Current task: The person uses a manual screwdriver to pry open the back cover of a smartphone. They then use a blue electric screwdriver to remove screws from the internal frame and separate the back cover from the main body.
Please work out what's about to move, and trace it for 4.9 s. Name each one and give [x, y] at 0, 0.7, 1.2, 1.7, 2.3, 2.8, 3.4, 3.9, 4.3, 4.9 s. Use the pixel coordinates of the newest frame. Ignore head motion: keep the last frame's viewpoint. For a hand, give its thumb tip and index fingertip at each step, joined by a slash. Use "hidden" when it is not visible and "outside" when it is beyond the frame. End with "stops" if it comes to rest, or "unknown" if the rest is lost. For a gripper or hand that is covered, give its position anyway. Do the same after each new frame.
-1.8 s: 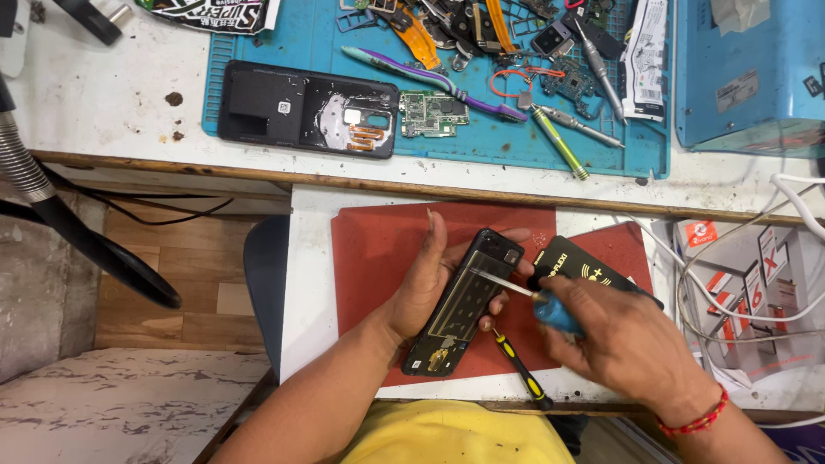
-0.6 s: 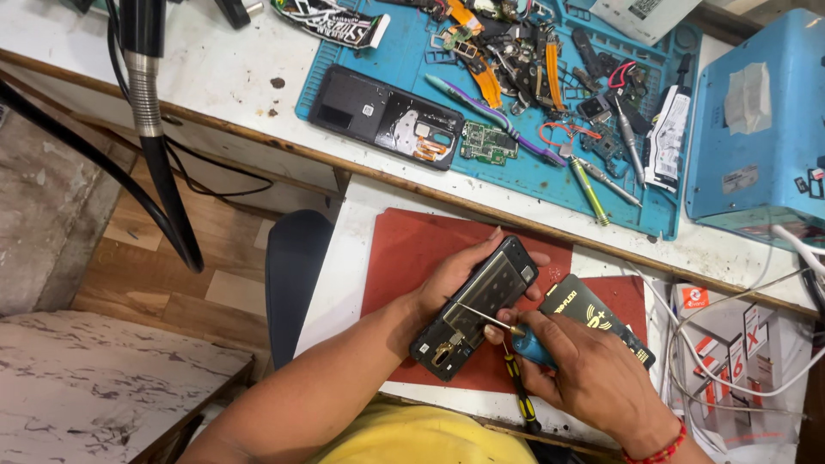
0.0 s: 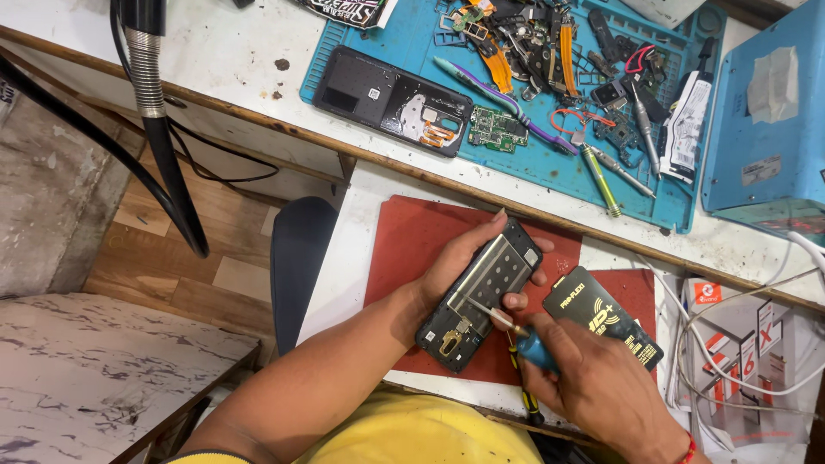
black smartphone display assembly: [480, 295] [487, 295] [488, 292] [493, 299] [492, 315] [491, 332] [488, 330] [487, 329] [502, 342] [439, 298]
blue electric screwdriver: [538, 351] [540, 344] [529, 371] [554, 351] [562, 351] [561, 357] [566, 364] [568, 364] [559, 360] [621, 368]
left hand: [498, 212]/[550, 245] [502, 213]/[550, 244] [509, 211]/[554, 244] [509, 216]/[563, 249] [496, 230]/[553, 240] [487, 231]/[544, 249] [484, 237]/[541, 254] [490, 239]/[537, 255] [501, 254]/[542, 261] [408, 210]/[463, 213]
right hand: [527, 365]/[528, 314] [519, 357]/[530, 302] [524, 388]/[517, 314] [536, 365]/[547, 302] [550, 363]/[572, 310] [546, 362]/[571, 316] [552, 375]/[571, 323] [556, 373]/[577, 324] [543, 365]/[570, 323] [605, 366]/[644, 340]

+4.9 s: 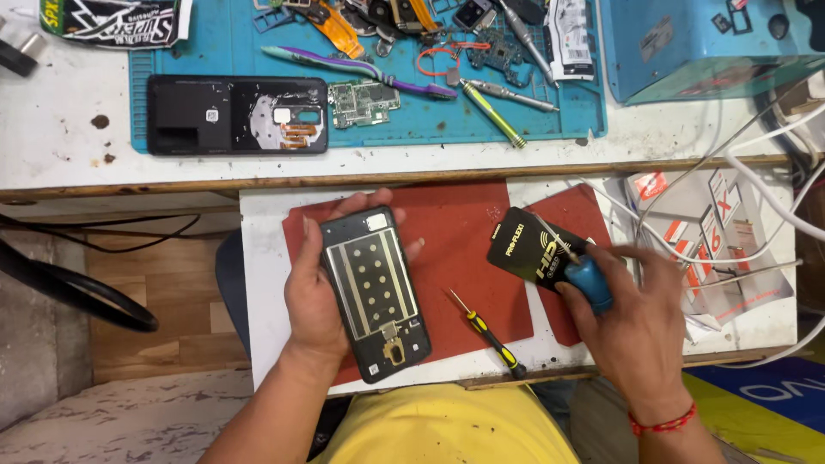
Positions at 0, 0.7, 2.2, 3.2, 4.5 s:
black smartphone display assembly: [374, 294] [416, 331] [418, 330] [445, 333] [447, 315]
blue electric screwdriver: [589, 284] [648, 298] stops
yellow and black manual screwdriver: [490, 336] [497, 290] [511, 274] [520, 282] [521, 282]
left hand: [303, 220]/[365, 197] [367, 238]/[436, 224] [399, 251]/[434, 222] [394, 235]/[460, 225] [410, 226]/[468, 204]
right hand: [569, 289]/[597, 251] [513, 308]/[514, 282] [514, 284]/[522, 268] [533, 299]/[546, 276] [543, 291]/[567, 292]

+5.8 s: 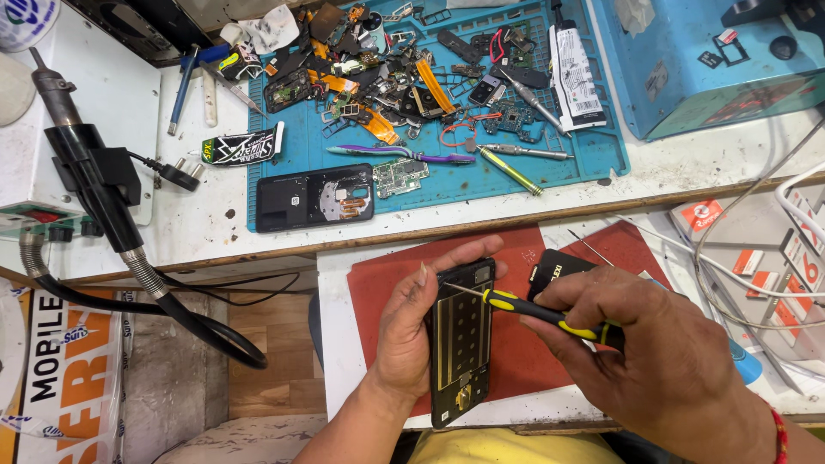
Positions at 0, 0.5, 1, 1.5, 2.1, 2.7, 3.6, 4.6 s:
black smartphone display assembly: [462, 342] [460, 340] [459, 332] [474, 298] [482, 297] [432, 316] [440, 312] [480, 311]
yellow and black manual screwdriver: [541, 313] [534, 317] [542, 300] [539, 277] [559, 279] [535, 298] [524, 293] [563, 283]
left hand: [424, 265]/[482, 243] [422, 265]/[480, 244] [429, 269]/[474, 242] [452, 265]/[469, 222] [468, 271]/[480, 226] [435, 287]/[464, 245] [441, 312]/[445, 242] [492, 341]/[528, 293]
right hand: [534, 330]/[588, 302] [549, 331]/[578, 319] [548, 316]/[550, 295] [546, 287]/[543, 269] [565, 286]/[566, 257] [530, 305]/[543, 283] [521, 304]/[530, 281] [566, 286]/[542, 282]

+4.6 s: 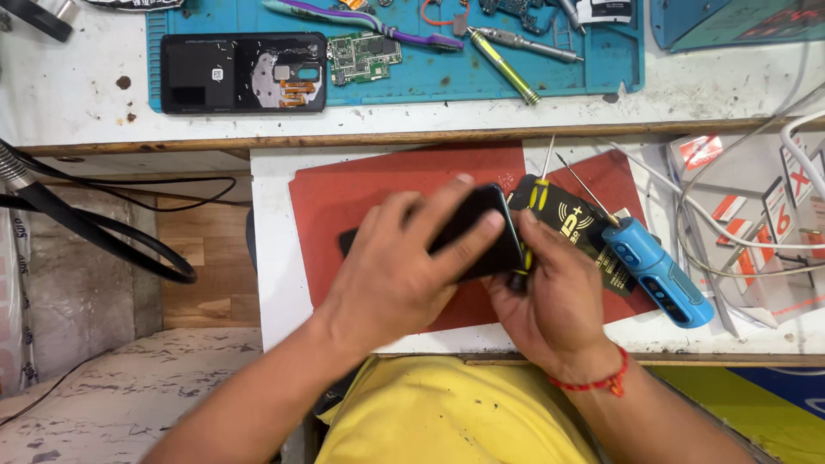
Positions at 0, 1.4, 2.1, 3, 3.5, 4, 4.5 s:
black smartphone display assembly: [438, 238] [339, 265] [346, 240] [413, 222] [422, 215] [457, 224] [453, 229]
yellow and black manual screwdriver: [535, 213] [195, 25] [487, 211] [518, 264] [481, 337] stops
left hand: [448, 272]/[503, 220] [338, 272]/[352, 201] [288, 206]/[360, 169] [410, 195]/[381, 147] [468, 233]/[411, 145] [506, 265]/[463, 157] [503, 274]/[471, 149]
right hand: [537, 216]/[512, 210] [174, 13]/[163, 39] [482, 216]/[473, 191] [471, 247]/[465, 231] [492, 231]/[484, 208] [527, 254]/[491, 173] [508, 268]/[478, 185]

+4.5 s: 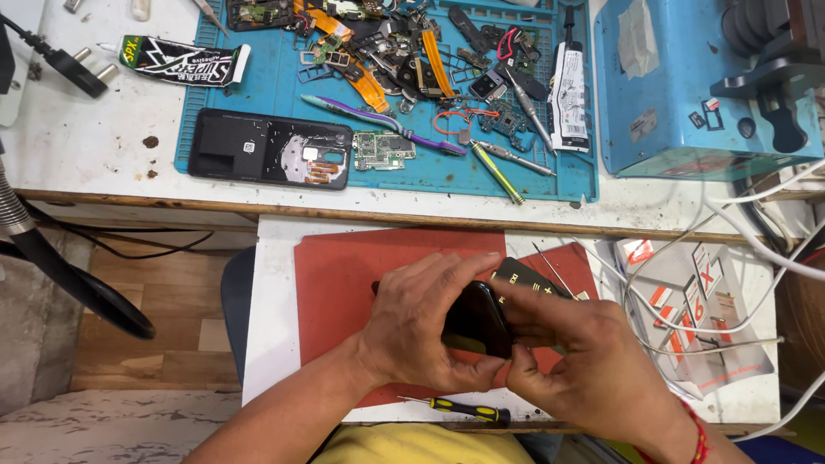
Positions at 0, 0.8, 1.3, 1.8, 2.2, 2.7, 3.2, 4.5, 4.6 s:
black smartphone display assembly: [467, 317] [428, 337] [438, 338] [450, 339] [445, 319] [446, 291] [455, 301] [472, 330] [472, 331]
left hand: [509, 360]/[492, 255] [474, 348]/[405, 313] [482, 344]/[416, 316] [496, 370]/[443, 301] [489, 344]/[431, 277] [481, 323]/[426, 252] [506, 336]/[434, 258] [522, 351]/[476, 258] [521, 355]/[477, 263]
right hand: [510, 354]/[489, 281] [473, 357]/[467, 334] [483, 356]/[477, 332] [505, 358]/[493, 342] [499, 340]/[498, 323] [492, 309]/[502, 288] [513, 322]/[516, 315] [500, 363]/[464, 299] [499, 361]/[467, 301]

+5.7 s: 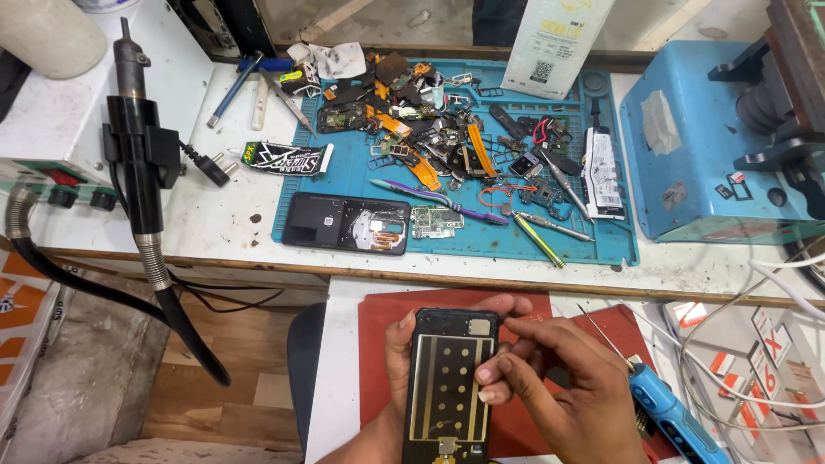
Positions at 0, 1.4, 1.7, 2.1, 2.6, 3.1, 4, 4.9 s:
black smartphone display assembly: [450, 391] [445, 411] [449, 413] [447, 415] [444, 415] [443, 417] [462, 435] [449, 442]
blue electric screwdriver: [668, 410] [668, 410] [668, 410] [668, 410] [668, 410] [668, 410] [668, 410] [569, 414]
left hand: [403, 308]/[504, 298] [420, 319]/[513, 313] [424, 321]/[512, 314] [425, 323]/[513, 318] [424, 324]/[513, 320] [420, 324]/[513, 324] [452, 345]/[548, 345] [488, 354]/[519, 360]
right hand: [510, 359]/[512, 323] [513, 384]/[512, 352] [520, 382]/[510, 352] [520, 382]/[510, 356] [519, 382]/[506, 357] [517, 388]/[506, 363] [527, 374]/[534, 368] [518, 405]/[515, 389]

